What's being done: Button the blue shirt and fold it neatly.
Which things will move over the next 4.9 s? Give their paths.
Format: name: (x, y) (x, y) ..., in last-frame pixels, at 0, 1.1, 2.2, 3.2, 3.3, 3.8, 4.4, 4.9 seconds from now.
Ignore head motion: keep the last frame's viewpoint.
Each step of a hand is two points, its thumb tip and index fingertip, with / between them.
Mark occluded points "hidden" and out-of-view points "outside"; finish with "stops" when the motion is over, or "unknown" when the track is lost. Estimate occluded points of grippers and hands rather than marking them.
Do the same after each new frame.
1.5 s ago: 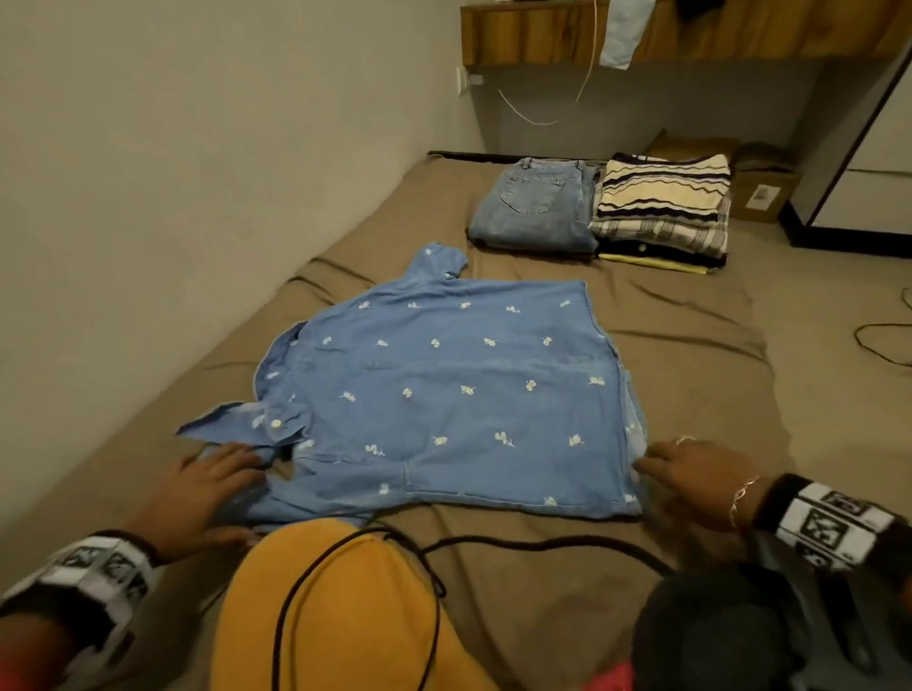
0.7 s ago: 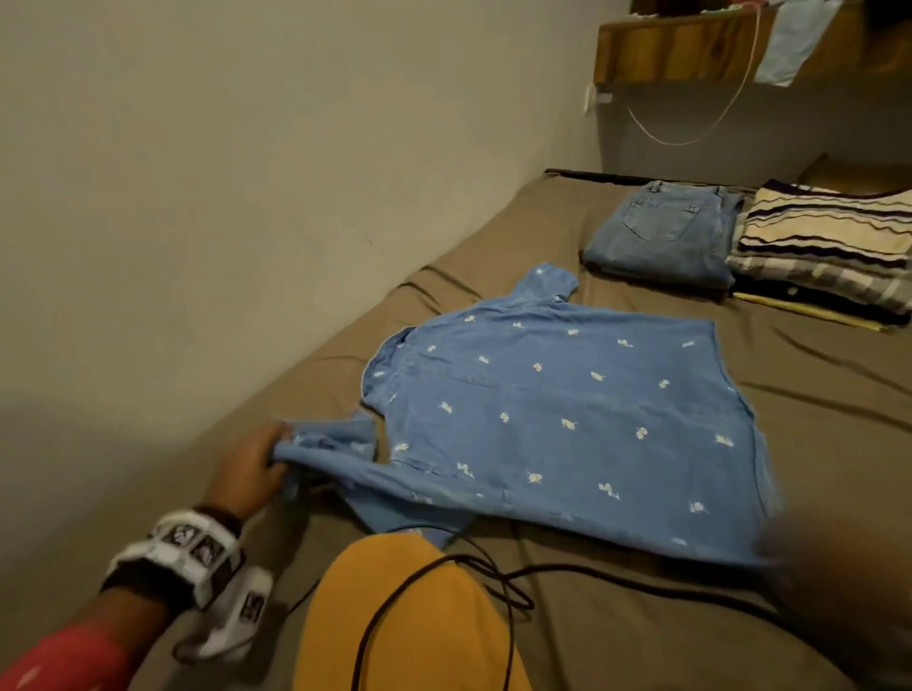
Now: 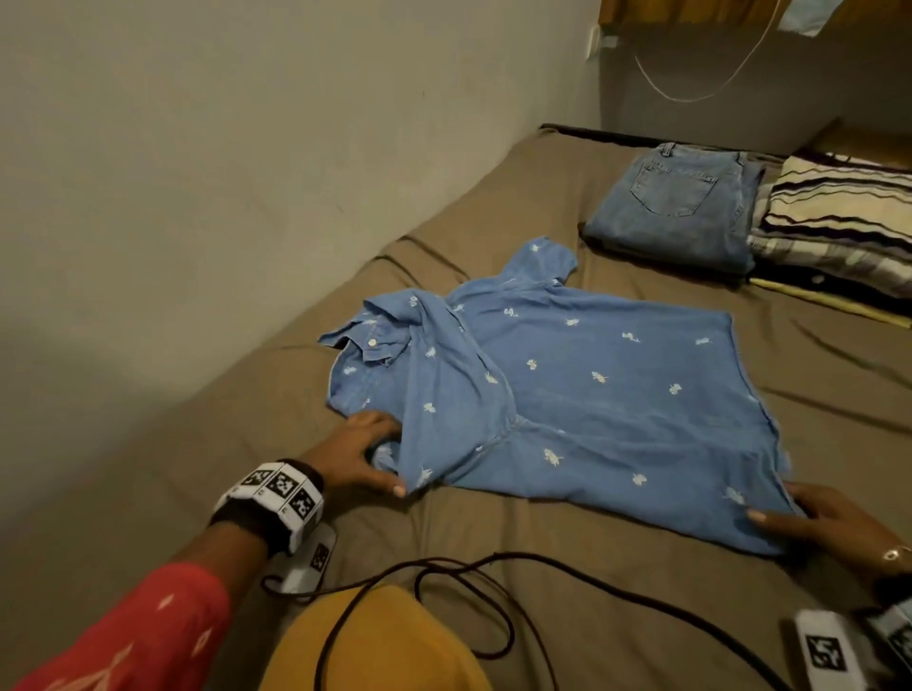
blue button-up shirt with white motifs: (563, 406) (558, 385) (539, 434) (548, 426) (556, 423) (535, 439) (568, 439) (571, 442)
left hand: (404, 493)/(405, 437) (386, 428)/(384, 388) (408, 426)/(437, 386) (425, 292)/(440, 251) (472, 317)/(515, 290) (415, 439)/(425, 447) (454, 432)/(444, 405) (465, 426)/(467, 398)
right hand: (743, 507)/(734, 493) (727, 477)/(748, 433) (707, 486)/(708, 476) (662, 539)/(694, 441) (661, 534)/(683, 444) (680, 528)/(715, 558) (876, 301)/(871, 303) (893, 432)/(840, 386)

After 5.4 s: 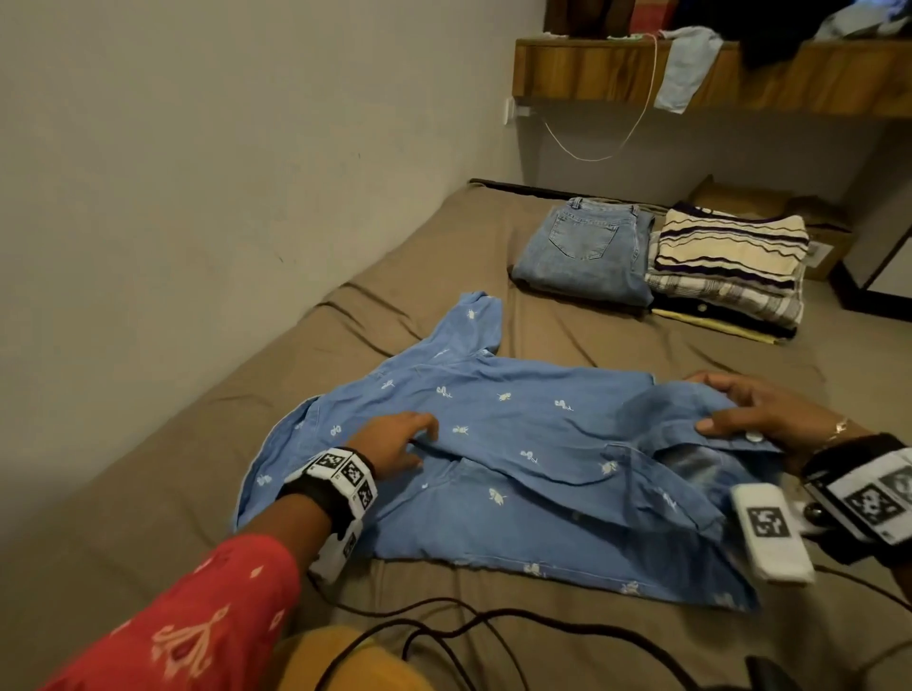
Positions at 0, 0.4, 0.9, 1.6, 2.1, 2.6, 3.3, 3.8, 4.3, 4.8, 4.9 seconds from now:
blue button-up shirt with white motifs: (513, 463) (511, 458) (476, 462) (481, 459) (482, 486) (479, 489) (485, 487) (493, 482) (482, 505) (488, 513) (493, 511)
left hand: (414, 463)/(432, 446) (399, 437)/(416, 430) (374, 487)/(375, 488) (376, 571)/(395, 468) (372, 584)/(396, 512) (348, 383)/(347, 375) (409, 392)/(400, 367) (394, 373)/(384, 368) (339, 466)/(334, 461) (334, 480)/(324, 496) (329, 438)/(328, 451)
right hand: (698, 442)/(661, 402) (717, 414)/(689, 382) (658, 502)/(656, 466) (666, 639)/(630, 512) (671, 616)/(642, 571) (623, 396)/(606, 381) (601, 401)/(593, 370) (634, 405)/(626, 392) (693, 537)/(667, 495) (708, 528)/(686, 525) (707, 459)/(667, 470)

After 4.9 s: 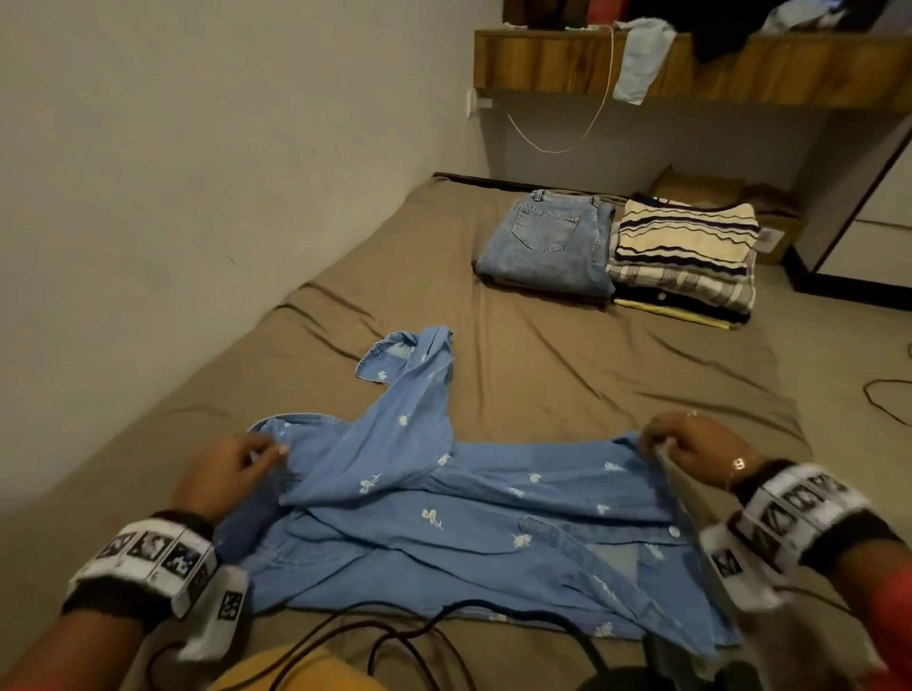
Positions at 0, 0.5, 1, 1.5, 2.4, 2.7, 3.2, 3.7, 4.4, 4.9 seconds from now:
blue button-up shirt with white motifs: (456, 513) (461, 521) (456, 514) (428, 507) (442, 517) (445, 517) (451, 526) (446, 526) (460, 523) (455, 530)
left hand: (284, 448)/(283, 462) (302, 491)/(306, 444) (355, 406)/(351, 410) (349, 432)/(348, 435) (334, 468)/(314, 466) (335, 444)/(319, 461) (347, 482)/(341, 468) (347, 485)/(342, 465) (494, 401)/(490, 385) (448, 379)/(472, 382)
right hand: (665, 449)/(626, 461) (635, 485)/(680, 476) (542, 373)/(528, 368) (439, 382)/(435, 369) (571, 539)/(585, 510) (604, 533)/(600, 520) (707, 525)/(678, 485) (656, 536)/(627, 505) (574, 347)/(572, 283) (661, 537)/(647, 516)

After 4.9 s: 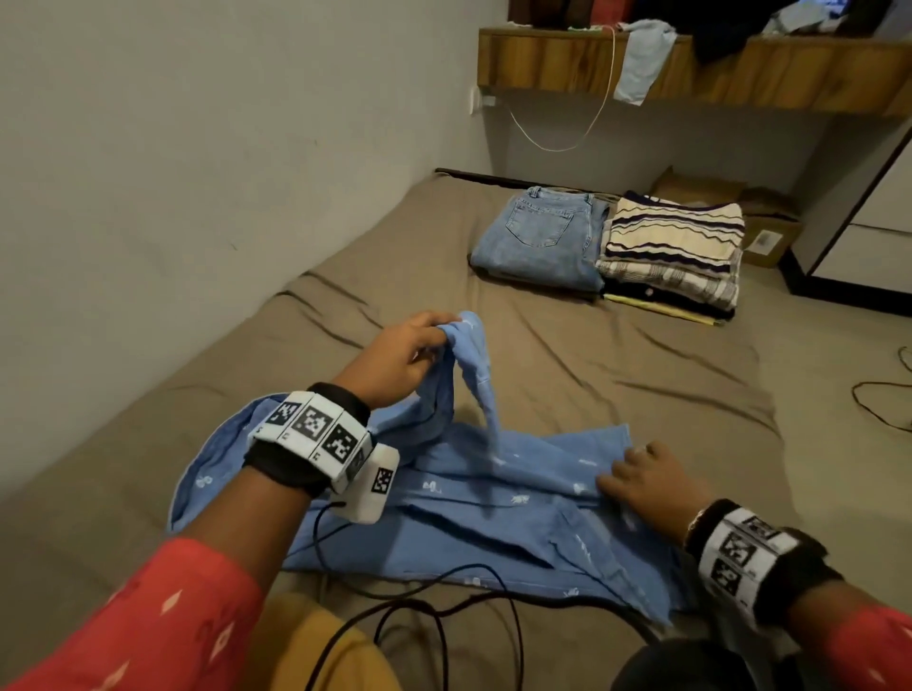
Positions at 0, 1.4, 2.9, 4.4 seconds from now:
blue button-up shirt with white motifs: (435, 499) (429, 503) (432, 504) (415, 487)
left hand: (431, 356)/(454, 361) (299, 483)/(314, 462) (351, 476)/(344, 428) (551, 546)/(535, 473)
right hand: (630, 513)/(618, 492) (602, 590)/(537, 478) (563, 536)/(572, 473) (615, 507)/(615, 502)

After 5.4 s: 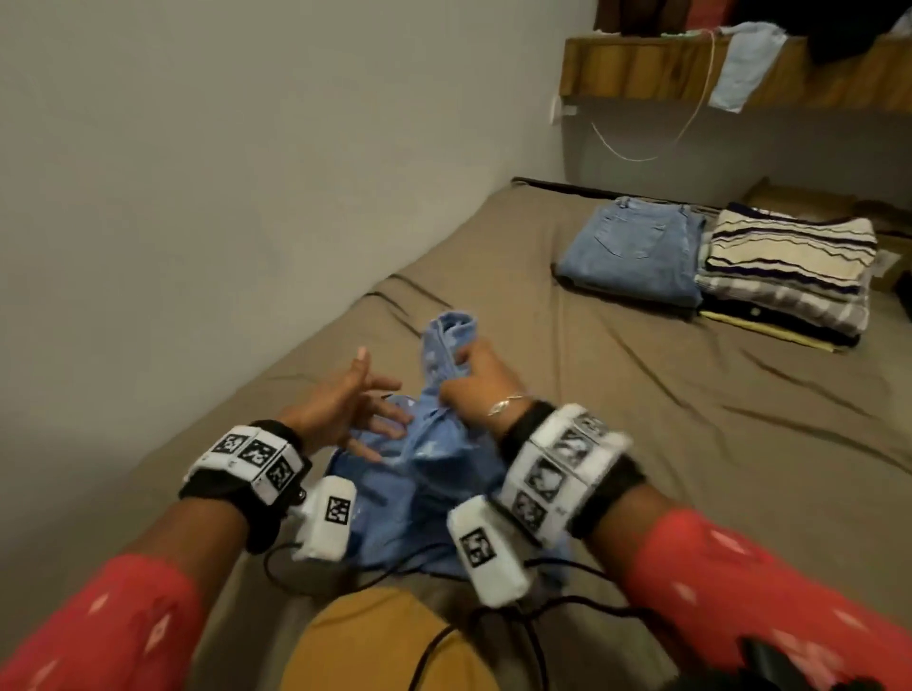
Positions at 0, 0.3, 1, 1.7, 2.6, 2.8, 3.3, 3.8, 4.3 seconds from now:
blue button-up shirt with white motifs: (435, 470) (430, 483) (457, 488) (692, 397) (715, 523) (724, 519) (717, 526) (691, 522) (689, 518)
left hand: (369, 344)/(402, 389) (375, 467)/(369, 434) (405, 449)/(399, 465) (651, 442)/(644, 450) (664, 518)/(635, 533) (636, 523)/(644, 541) (599, 476)/(629, 513) (600, 444)/(605, 455) (577, 449)/(587, 474)
right hand: (425, 391)/(440, 362) (487, 432)/(478, 423) (510, 483)/(505, 489) (735, 563)/(709, 484) (803, 582)/(806, 585) (821, 595)/(813, 576) (817, 527)/(812, 570) (749, 450)/(768, 461) (762, 443)/(779, 459)

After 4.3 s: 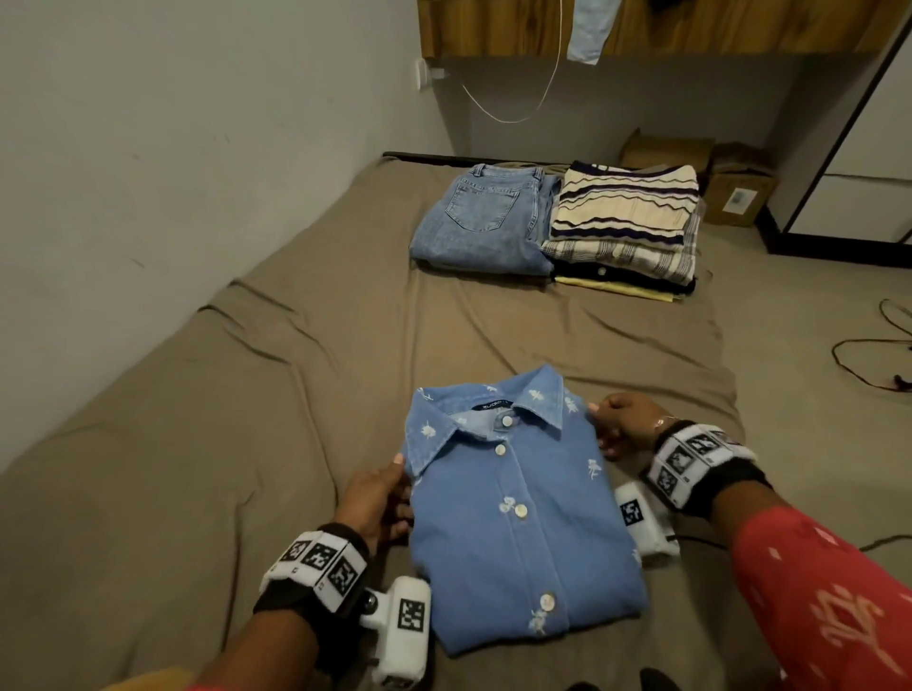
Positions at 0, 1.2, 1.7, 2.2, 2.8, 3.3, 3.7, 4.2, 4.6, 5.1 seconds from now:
blue button-up shirt with white motifs: (517, 510) (517, 494) (521, 490) (550, 385) (615, 158) (586, 231) stops
left hand: (402, 459)/(410, 486) (459, 627)/(444, 647) (450, 501)/(470, 522) (492, 349)/(499, 325) (581, 141)/(577, 138) (567, 243)/(562, 205) (538, 447)/(549, 375) (525, 493)/(516, 405) (528, 466)/(527, 391) (594, 425)/(570, 373)
right hand: (590, 414)/(602, 429) (648, 609)/(677, 619) (574, 499)/(570, 520) (611, 378)/(572, 355) (649, 157)/(648, 156) (685, 188)/(675, 207) (641, 458)/(601, 385) (654, 520)/(598, 426) (662, 520)/(593, 456) (743, 416)/(693, 386)

